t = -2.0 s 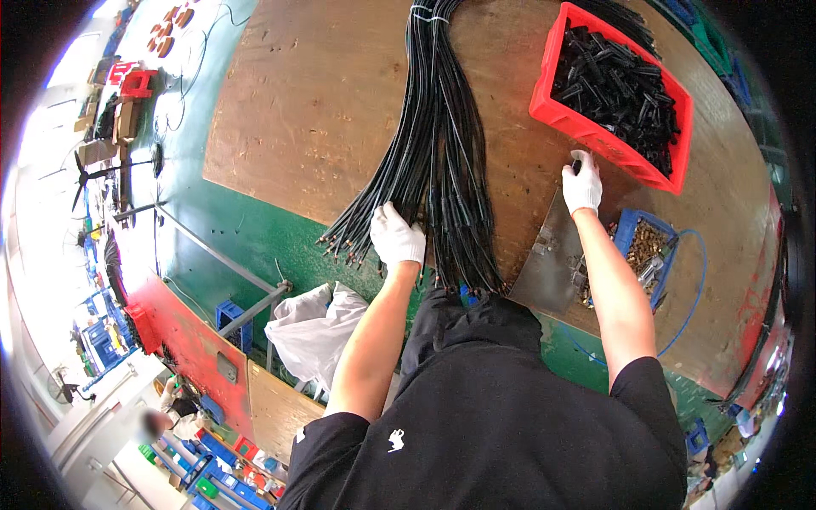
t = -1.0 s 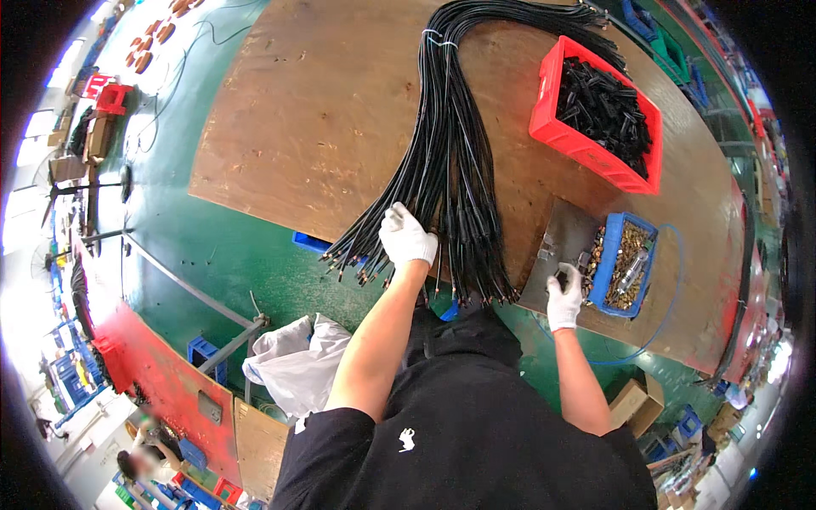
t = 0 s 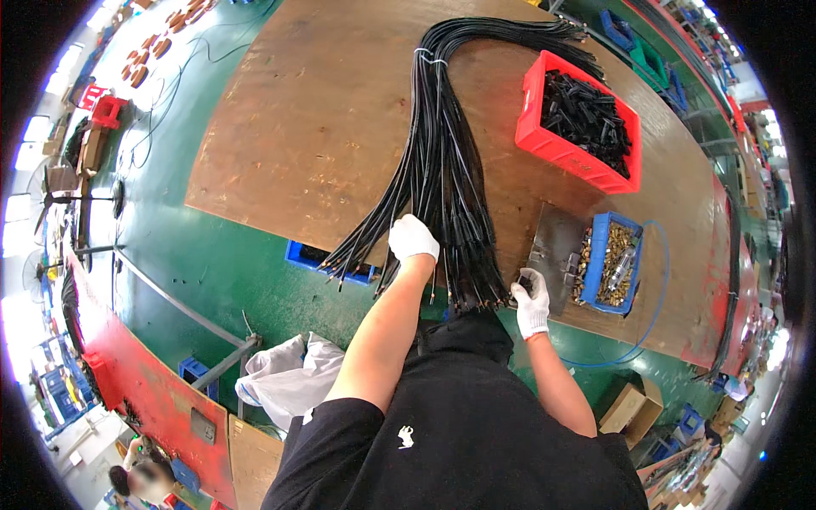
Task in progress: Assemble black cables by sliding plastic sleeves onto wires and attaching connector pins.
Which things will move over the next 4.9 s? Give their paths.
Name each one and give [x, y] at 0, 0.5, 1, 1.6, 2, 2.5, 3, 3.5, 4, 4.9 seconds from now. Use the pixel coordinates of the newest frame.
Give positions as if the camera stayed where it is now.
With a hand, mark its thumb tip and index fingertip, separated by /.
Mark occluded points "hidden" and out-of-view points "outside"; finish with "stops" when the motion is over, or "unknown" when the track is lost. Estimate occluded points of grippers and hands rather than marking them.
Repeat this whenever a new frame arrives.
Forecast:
bundle of black cables: [433, 143] [432, 147] [424, 150] [424, 157] [428, 158] [430, 159] [427, 160] [427, 150] [419, 143] [410, 143]
black plastic sleeve: [524, 283] [512, 279] [475, 287] [438, 294] [443, 310] [451, 324] [447, 306] [438, 216] hidden hidden
left hand: [425, 234]/[410, 226] [415, 237]/[407, 234] [418, 237]/[421, 242] [415, 254]/[420, 255] [423, 252]/[424, 252] [426, 250]/[425, 251] [428, 252]/[429, 249] [419, 253]/[418, 247] [417, 259]/[417, 254] [405, 267]/[406, 261]
right hand: [515, 287]/[522, 273] [504, 281]/[509, 268] [472, 294]/[472, 274] [433, 307]/[429, 284] [438, 325]/[433, 304] [446, 338]/[443, 317] [434, 316]/[439, 304] [432, 218]/[440, 217] [580, 161]/[599, 150] [578, 129]/[576, 102]

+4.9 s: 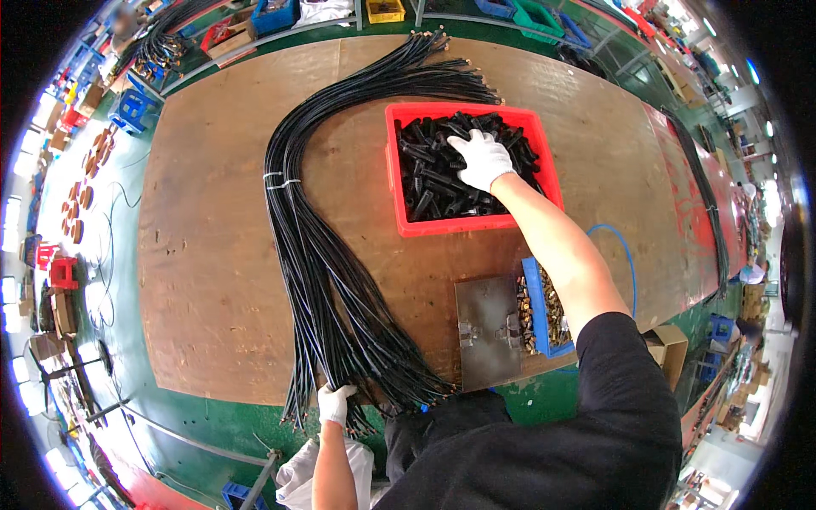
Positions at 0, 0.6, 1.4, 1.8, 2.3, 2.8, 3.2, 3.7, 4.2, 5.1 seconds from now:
bundle of black cables: [306, 268] [307, 268] [311, 268] [312, 284] [308, 298] [312, 295] [318, 297] [319, 303] [314, 302] [311, 297]
handful of black plastic sleeves: hidden [494, 139] [505, 165] [417, 332] [384, 394] [385, 401] [416, 422] [427, 428] [406, 423] [390, 400]
left hand: [351, 388]/[351, 381] [351, 386]/[352, 379] [352, 381]/[351, 374] [361, 380]/[365, 375] [363, 383]/[365, 375] [354, 379]/[363, 377] [362, 379]/[366, 376] [364, 379]/[369, 378] [366, 381]/[367, 378] [353, 382]/[359, 380]
right hand: [465, 170]/[451, 138] [492, 152]/[491, 130] [502, 141]/[504, 149] [414, 336]/[415, 336] [372, 399]/[374, 397] [373, 392]/[375, 391] [407, 436]/[414, 428] [417, 443]/[423, 431] [393, 434]/[397, 428] [380, 385]/[376, 386]

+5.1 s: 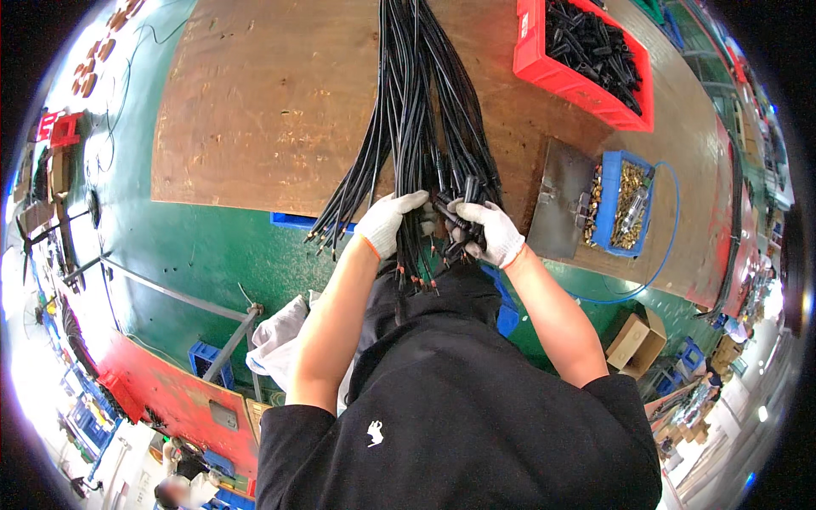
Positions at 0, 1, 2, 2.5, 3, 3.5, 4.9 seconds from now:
handful of black plastic sleeves: [463, 227] [475, 253] [472, 268] [462, 260] [452, 236] [454, 217] [478, 264]
right hand: [459, 205]/[450, 207] [462, 254]/[465, 254] [466, 282]/[467, 268] [452, 269]/[454, 269] [441, 220]/[438, 227] [441, 209]/[449, 217] [470, 276]/[469, 261]

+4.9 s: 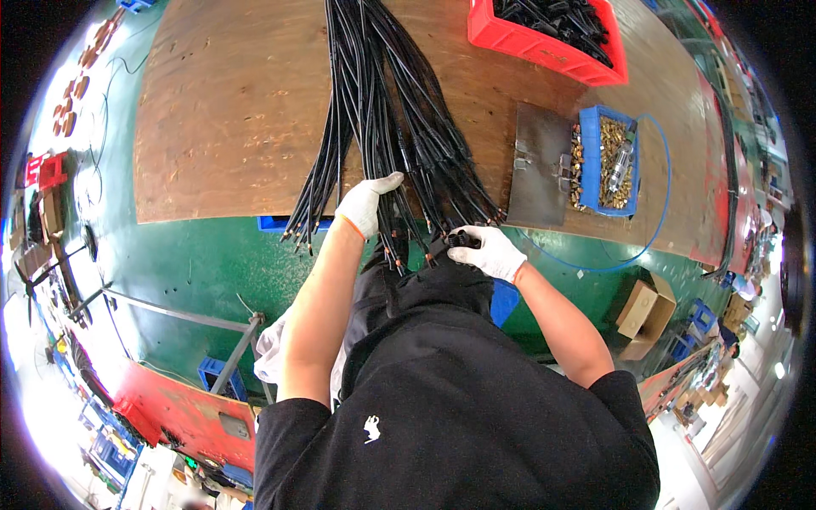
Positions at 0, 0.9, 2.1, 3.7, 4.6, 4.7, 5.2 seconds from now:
handful of black plastic sleeves: [459, 241] [468, 254] [434, 217] [467, 235] [483, 253] [478, 247] [426, 190]
right hand: [451, 254]/[450, 239] [461, 271]/[462, 249] [420, 211]/[423, 209] [455, 241]/[451, 232] [471, 269]/[467, 260] [466, 259]/[463, 248] [413, 196]/[426, 188]

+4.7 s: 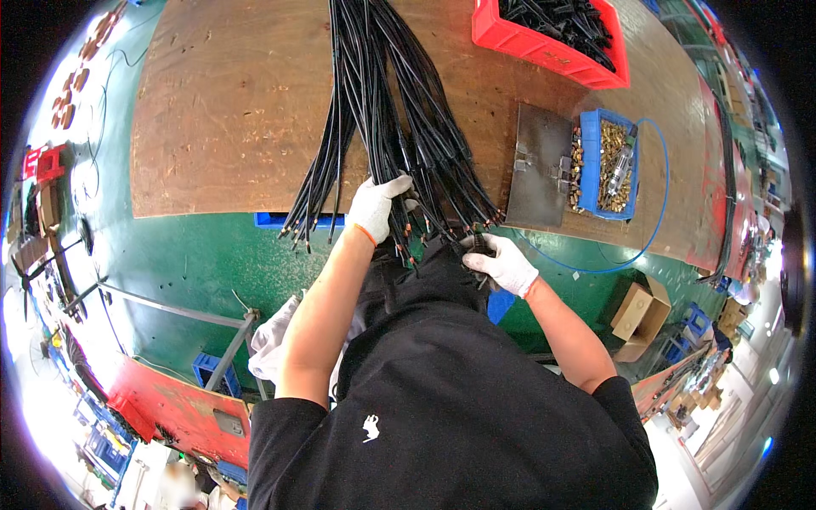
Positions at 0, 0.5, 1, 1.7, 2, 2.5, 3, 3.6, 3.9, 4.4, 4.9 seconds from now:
handful of black plastic sleeves: [477, 247] [425, 189] [421, 171] [438, 246] [434, 239] [398, 192] [397, 162] [413, 192] [430, 183] [446, 207] [463, 241]
left hand: [406, 176]/[405, 176] [396, 178]/[397, 180] [386, 179]/[393, 181] [400, 176]/[399, 178] [401, 178]/[398, 176] [383, 175]/[386, 183] [377, 179]/[377, 187] [398, 173]/[402, 173] [372, 156]/[400, 170] [402, 174]/[404, 170] [405, 173]/[407, 177]
right hand: [465, 259]/[461, 248] [413, 195]/[425, 187] [412, 156]/[414, 163] [433, 263]/[433, 232] [424, 254]/[424, 234] [388, 198]/[398, 189] [395, 147]/[386, 136] [410, 167]/[404, 165] [436, 167]/[431, 161] [441, 203]/[435, 196] [463, 252]/[456, 235]

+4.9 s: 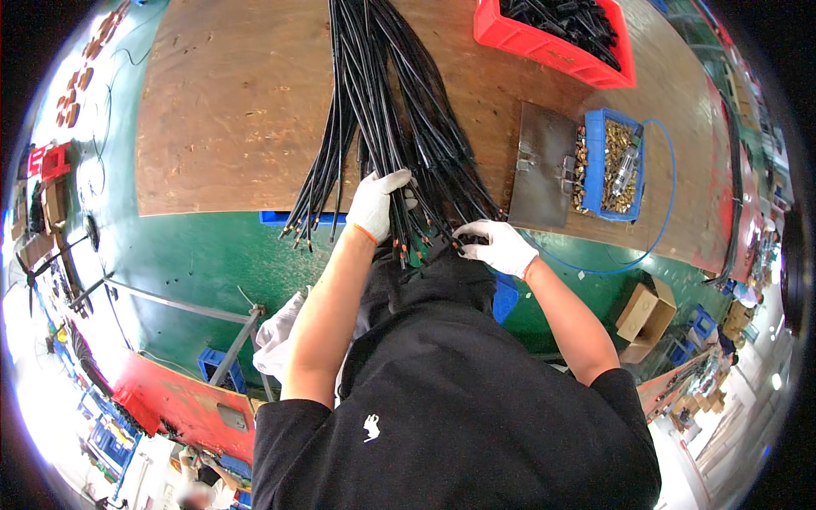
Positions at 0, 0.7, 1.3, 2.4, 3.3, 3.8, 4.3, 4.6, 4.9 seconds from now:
bundle of black cables: [370, 87] [371, 82] [372, 79] [368, 86] [364, 79] [361, 65] [361, 59] stops
handful of black plastic sleeves: [464, 241] [455, 246] [413, 141] [473, 242] [401, 142] hidden hidden hidden hidden
left hand: [406, 172]/[408, 176] [416, 172]/[416, 171] [388, 175]/[392, 180] [409, 169]/[408, 170] [391, 176]/[393, 181] [392, 175]/[388, 188] [384, 173]/[385, 193] [380, 177]/[386, 195] [387, 176]/[392, 195]
right hand: [463, 253]/[457, 235] [450, 257]/[447, 242] [404, 142]/[409, 131] [472, 257]/[468, 234] [394, 150]/[405, 136] [510, 120]/[510, 115] [583, 49]/[608, 31] [570, 35]/[589, 21] [574, 32]/[582, 22]

